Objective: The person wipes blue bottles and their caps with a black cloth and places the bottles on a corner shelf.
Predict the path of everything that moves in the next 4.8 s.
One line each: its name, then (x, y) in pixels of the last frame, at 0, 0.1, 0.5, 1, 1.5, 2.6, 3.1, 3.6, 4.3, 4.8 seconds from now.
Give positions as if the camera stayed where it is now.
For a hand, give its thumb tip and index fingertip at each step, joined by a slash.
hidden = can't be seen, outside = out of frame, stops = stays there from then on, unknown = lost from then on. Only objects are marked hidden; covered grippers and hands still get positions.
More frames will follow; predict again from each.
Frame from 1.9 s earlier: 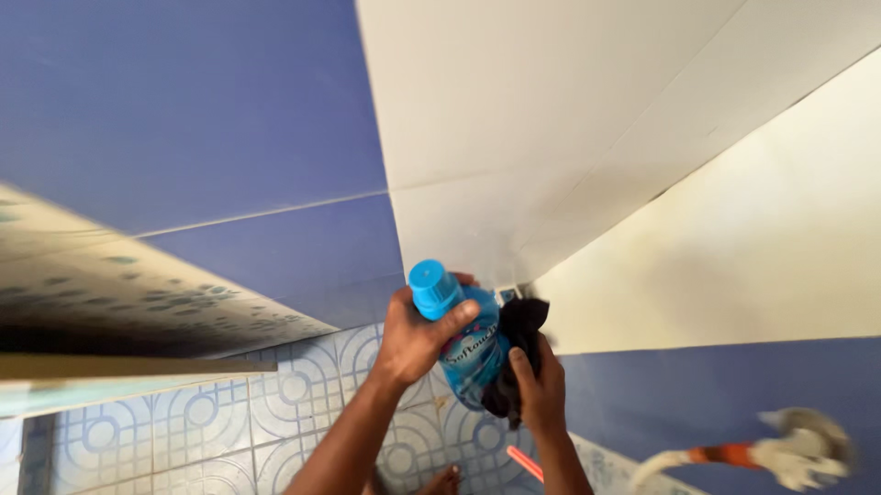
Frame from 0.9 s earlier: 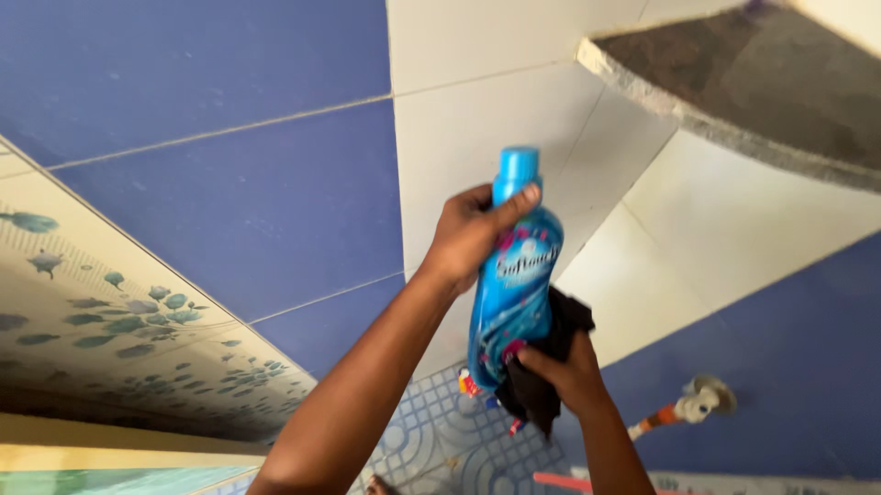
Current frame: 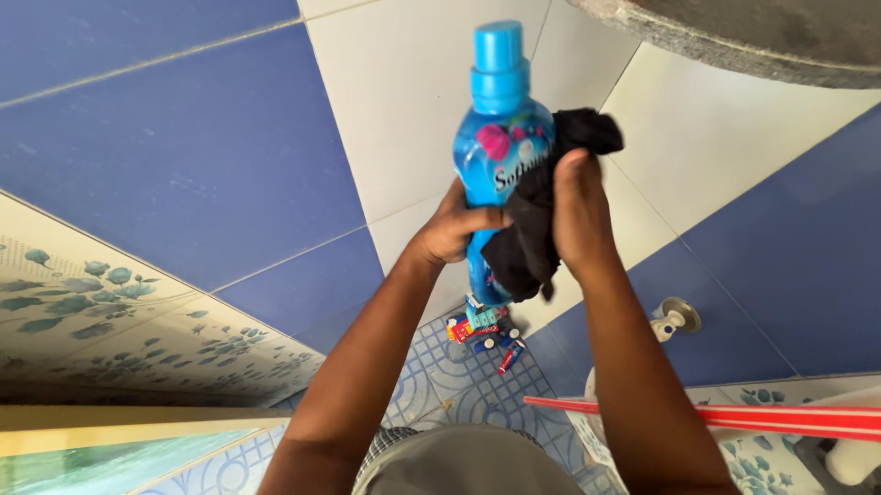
light blue Softouch bottle: (501, 179) (495, 168) (498, 168) (482, 115) (473, 154) (489, 143) (515, 135) (509, 161) (537, 185) (514, 188)
black cloth: (537, 213) (536, 209) (572, 198) (533, 162) (534, 197) (527, 229) (537, 198) (528, 278) (510, 277) (557, 174)
left hand: (503, 217)/(509, 161) (501, 205)/(507, 153) (502, 214)/(509, 145) (476, 171)/(488, 100) (482, 214)/(503, 128) (449, 144)/(503, 149) (460, 107)/(550, 122) (431, 119)/(539, 120) (517, 163)/(502, 108) (508, 166)/(520, 151)
right hand: (577, 158)/(565, 142) (552, 170)/(554, 156) (618, 268)/(641, 211) (621, 273)/(657, 197) (535, 302)/(593, 191) (482, 284)/(455, 258) (459, 270)/(460, 216) (525, 247)/(563, 196) (505, 237)/(544, 187) (521, 152)/(556, 107)

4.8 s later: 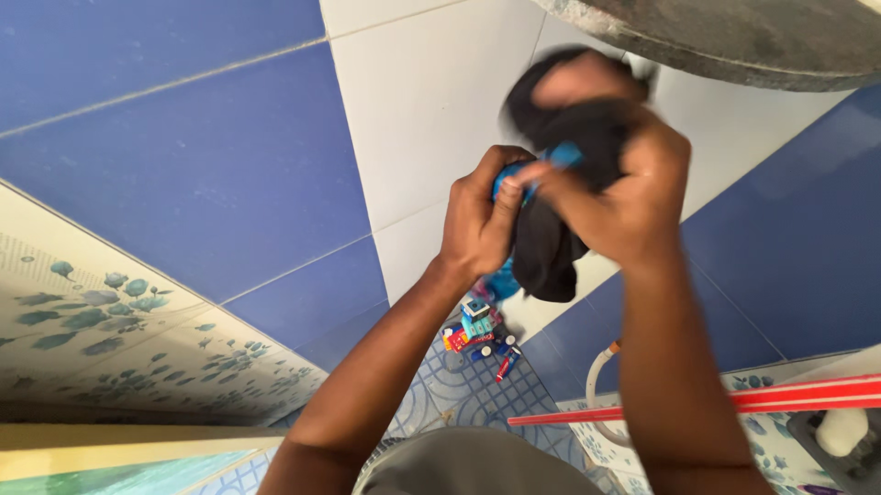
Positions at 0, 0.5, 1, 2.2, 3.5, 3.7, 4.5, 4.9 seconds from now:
light blue Softouch bottle: (520, 199) (503, 192) (429, 232) (506, 223) (599, 93) (576, 76) (528, 120) (585, 246)
black cloth: (564, 186) (574, 190) (553, 214) (548, 342) (570, 248) (598, 213) (657, 294) (687, 321)
left hand: (516, 179)/(524, 165) (533, 162)/(525, 151) (526, 162)/(529, 145) (520, 126)/(546, 147) (610, 171)/(583, 131) (603, 103)/(590, 84) (494, 67)/(550, 56) (569, 273)/(596, 182)
right hand: (531, 166)/(562, 125) (609, 128)/(632, 129) (535, 166)/(565, 144) (552, 307)/(525, 226) (663, 171)/(684, 108) (567, 178)/(680, 100) (739, 203)/(697, 151) (734, 144)/(662, 138)

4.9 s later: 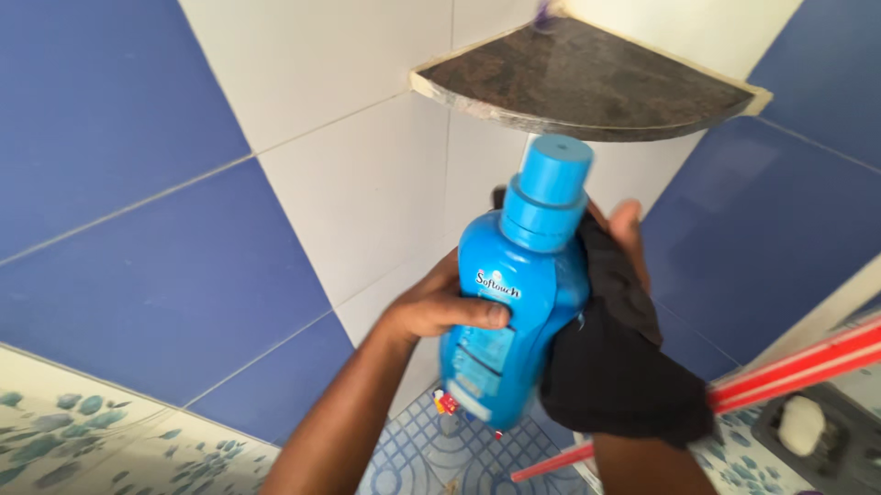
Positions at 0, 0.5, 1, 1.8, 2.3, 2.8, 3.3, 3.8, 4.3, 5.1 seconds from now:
light blue Softouch bottle: (516, 296) (510, 221) (481, 208) (512, 248) (517, 281) (499, 311) (526, 242) hidden hidden outside
black cloth: (613, 351) (477, 362) (535, 235) (546, 319) (582, 301) (555, 372) (450, 273) (422, 403) (395, 403) (417, 410)
left hand: (502, 326)/(518, 234) (495, 261)/(469, 211) (509, 219)/(443, 162) (546, 267)/(510, 192) (521, 326)/(515, 258) (471, 312)/(510, 236) (494, 251)/(474, 195) (425, 323)/(426, 297) (409, 343)/(410, 319) (429, 355)/(432, 332)
right hand: (605, 195)/(560, 191) (453, 340)/(530, 226) (499, 248)/(516, 170) (556, 238)/(585, 149) (534, 208)/(528, 219) (543, 207)/(511, 198) (497, 280)/(566, 160) unknown

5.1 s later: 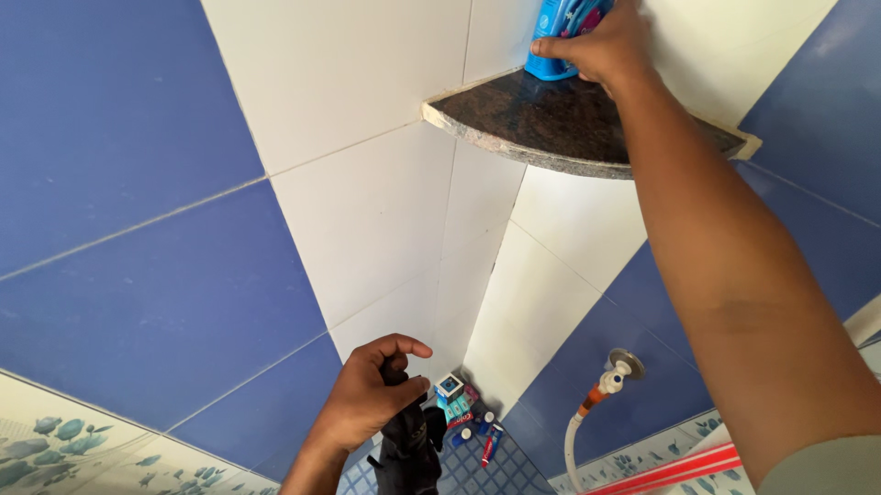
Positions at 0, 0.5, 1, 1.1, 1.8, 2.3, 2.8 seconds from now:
light blue Softouch bottle: (562, 30) (559, 31) (549, 45) (549, 48) (532, 53) (539, 49) (538, 45)
black cloth: (410, 443) (402, 443) (388, 453) (379, 456) (295, 487) (355, 461) (353, 442)
left hand: (424, 386)/(427, 361) (425, 395)/(425, 369) (373, 364)/(361, 343) (332, 363)/(317, 343) (272, 396)/(257, 382) (303, 386)/(289, 369) (340, 358)/(327, 340)
right hand: (538, 50)/(594, 2) (538, 58)/outside (537, 70)/(583, 12) (536, 70)/(579, 18) (523, 64)/(554, 28) (524, 60)/(555, 27) (522, 58)/(562, 16)

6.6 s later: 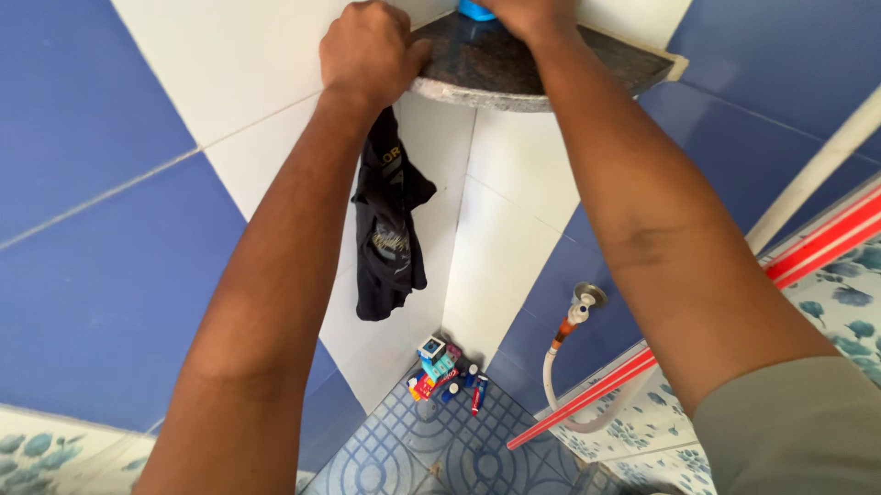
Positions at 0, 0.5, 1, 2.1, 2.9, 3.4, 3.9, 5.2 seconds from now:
black cloth: (388, 220) (414, 210) (405, 372) (402, 459) (390, 491) (392, 390) (410, 360) (425, 216)
dark blue Ujala bottle with white cap: (465, 375) (465, 375) (465, 375) (465, 375) (465, 309) (424, 307) (370, 261) (351, 207)
small black box with white and blue face: (432, 348) (432, 348) (432, 348) (421, 347) (406, 400) stops
left hand: (426, 47)/(405, 48) (432, 129)/(408, 113) (375, 416)/(365, 385) (379, 467)/(381, 461) outside (428, 399)/(395, 359) (407, 309)/(416, 304) (355, 247)/(385, 210)

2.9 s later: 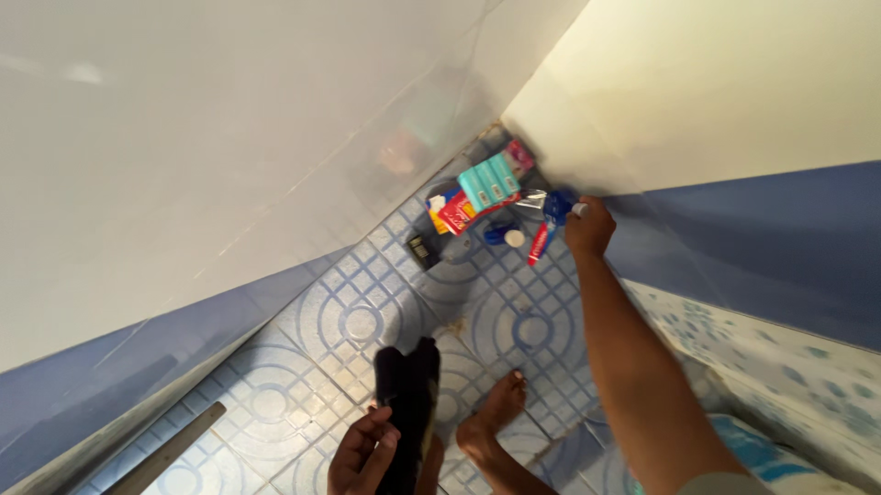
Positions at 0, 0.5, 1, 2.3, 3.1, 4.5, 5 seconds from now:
black cloth: (409, 406) (435, 377) (497, 419) hidden hidden hidden hidden
dark blue Ujala bottle with white cap: (560, 208) (537, 307) hidden hidden hidden hidden hidden
left hand: (391, 439)/(388, 418) (494, 398)/(440, 320) (510, 340)/(519, 292) unknown
right hand: (568, 211)/(580, 196) (584, 258)/(585, 248) (494, 468)/(601, 388) unknown

